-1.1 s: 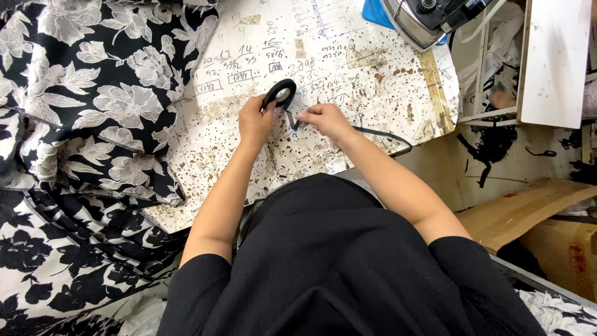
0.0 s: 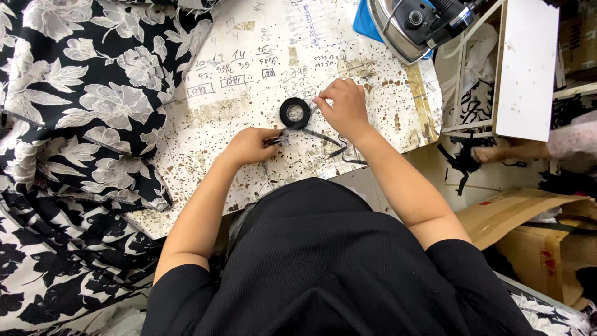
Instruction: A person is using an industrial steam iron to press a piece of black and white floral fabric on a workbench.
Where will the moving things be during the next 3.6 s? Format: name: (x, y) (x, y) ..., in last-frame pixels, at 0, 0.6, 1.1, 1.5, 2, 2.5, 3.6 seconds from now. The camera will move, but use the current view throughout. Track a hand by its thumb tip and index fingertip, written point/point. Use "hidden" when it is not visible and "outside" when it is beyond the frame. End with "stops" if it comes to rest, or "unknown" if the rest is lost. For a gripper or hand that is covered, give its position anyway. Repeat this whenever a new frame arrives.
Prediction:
left hand: (277, 153)/(281, 138) (304, 111)/(307, 99) (301, 114)/(304, 105) (286, 111)/(287, 100) (303, 117)/(309, 108) (307, 121)/(311, 113) (298, 106)/(296, 111)
right hand: (317, 100)/(320, 101) (315, 102)/(316, 102) (312, 103)/(313, 102) (329, 88)/(324, 90) (338, 84)/(335, 89) (362, 73)/(357, 77) (381, 66)/(377, 73)

